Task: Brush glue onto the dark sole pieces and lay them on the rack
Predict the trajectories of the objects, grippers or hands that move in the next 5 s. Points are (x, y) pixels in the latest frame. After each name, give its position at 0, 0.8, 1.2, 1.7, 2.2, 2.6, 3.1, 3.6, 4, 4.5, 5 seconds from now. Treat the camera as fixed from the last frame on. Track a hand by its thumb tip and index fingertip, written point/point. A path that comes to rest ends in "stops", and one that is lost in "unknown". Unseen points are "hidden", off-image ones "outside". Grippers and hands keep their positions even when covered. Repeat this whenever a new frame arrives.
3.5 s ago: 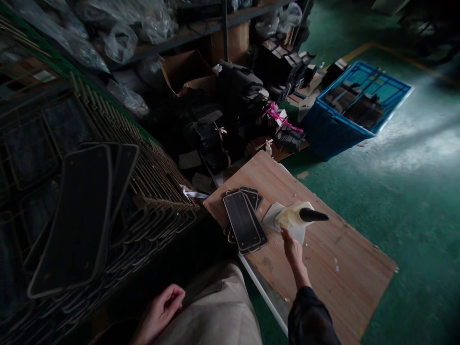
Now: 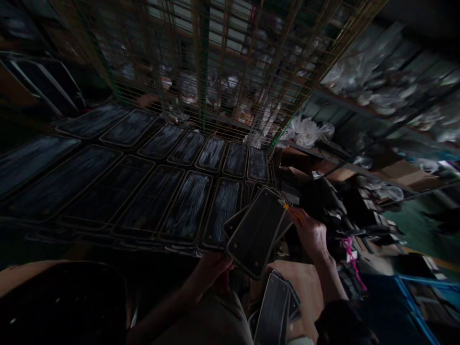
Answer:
yellow-handled glue brush: (293, 214) (293, 212) (274, 256) (286, 204) (260, 262) (287, 204) (286, 205) (292, 213) (276, 266) stops
left hand: (234, 256)/(231, 269) (234, 256)/(234, 270) (232, 255)/(232, 269) (230, 250)/(224, 257) (230, 248)/(227, 256) stops
right hand: (292, 215)/(291, 211) (296, 217)/(293, 213) (280, 261)/(273, 253) (286, 207)/(285, 204) (266, 265)/(260, 262) (290, 206)/(289, 205) (288, 212)/(287, 208) (294, 218)/(292, 214) (282, 274)/(277, 267) unknown

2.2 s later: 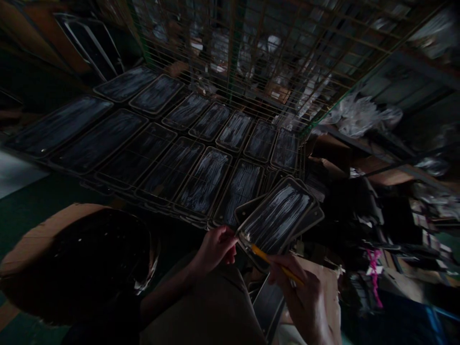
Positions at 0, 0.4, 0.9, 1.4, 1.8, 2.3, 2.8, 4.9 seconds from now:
yellow-handled glue brush: (272, 262) (318, 203) (315, 203) (322, 215) (290, 271) (291, 270) (293, 269) hidden
dark sole piece: (277, 219) (275, 223) (272, 223) (276, 223) (276, 221) (276, 222) (278, 220) (158, 148)
left hand: (240, 236)/(235, 242) (241, 235)/(235, 241) (242, 234)/(236, 240) (243, 237)/(236, 242) (243, 238)/(236, 242) (244, 238)/(237, 243) (243, 238)/(237, 243) (99, 145)/(97, 143)
right hand: (279, 268)/(272, 262) (322, 206)/(320, 204) (317, 212)/(316, 207) (324, 222)/(322, 216) (296, 282)/(291, 272) unknown

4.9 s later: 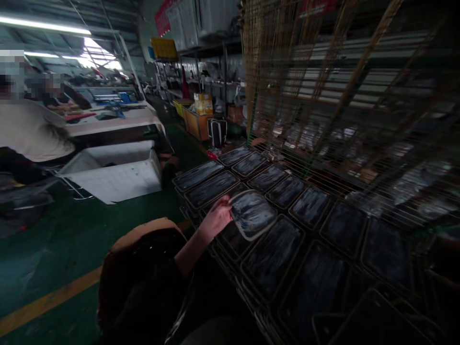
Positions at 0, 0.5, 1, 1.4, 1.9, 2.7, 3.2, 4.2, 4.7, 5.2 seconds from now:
dark sole piece: (252, 213) (232, 204) stops
dark sole piece: (377, 322) (377, 322) outside outside outside outside outside outside stops
left hand: (232, 208)/(230, 205) (190, 206)/(193, 210) (220, 237)/(215, 236) outside outside outside outside outside outside outside

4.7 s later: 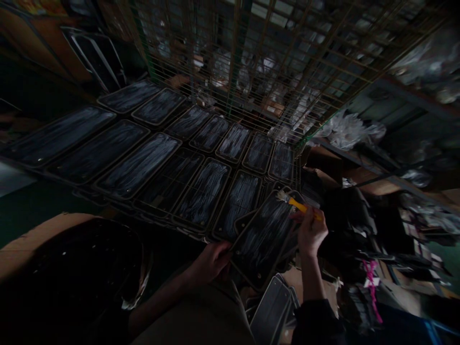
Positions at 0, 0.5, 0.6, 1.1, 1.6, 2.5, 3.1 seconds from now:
yellow-handled glue brush: (299, 206) (291, 236) (301, 222) (300, 237) (277, 313) (292, 261) (315, 234)
right hand: (310, 208)/(304, 207) (306, 232)/(298, 231) (311, 225)/(304, 223) (305, 249)/(304, 241) (288, 329)/(281, 313) (295, 277)/(293, 269) (324, 240)/(317, 236)

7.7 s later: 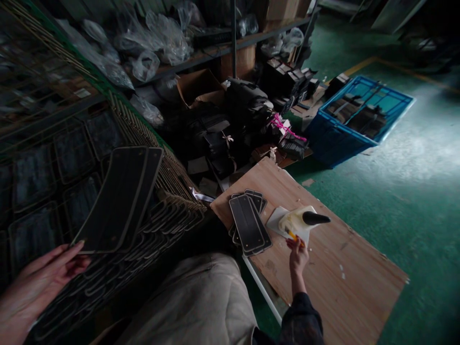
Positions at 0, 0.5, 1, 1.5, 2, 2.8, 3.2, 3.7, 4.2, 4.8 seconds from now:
yellow-handled glue brush: (293, 238) (252, 223) (159, 188) (93, 159) (39, 248) (67, 183) (40, 235) (76, 160) (62, 157) (74, 184)
dark sole piece: hidden (114, 201) (83, 209) (65, 215) (61, 216) (66, 215) (60, 212) (58, 218) (62, 215) (61, 212)

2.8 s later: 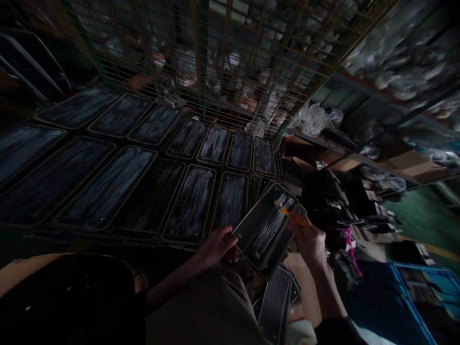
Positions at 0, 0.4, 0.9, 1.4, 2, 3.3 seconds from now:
yellow-handled glue brush: (290, 216) (274, 243) (293, 199) (294, 196) (288, 215) (273, 235)
right hand: (292, 220)/(290, 216) (281, 243)/(276, 240) (294, 203)/(292, 200) (296, 200)/(295, 197) (289, 220)/(286, 216) (283, 239)/(279, 237)

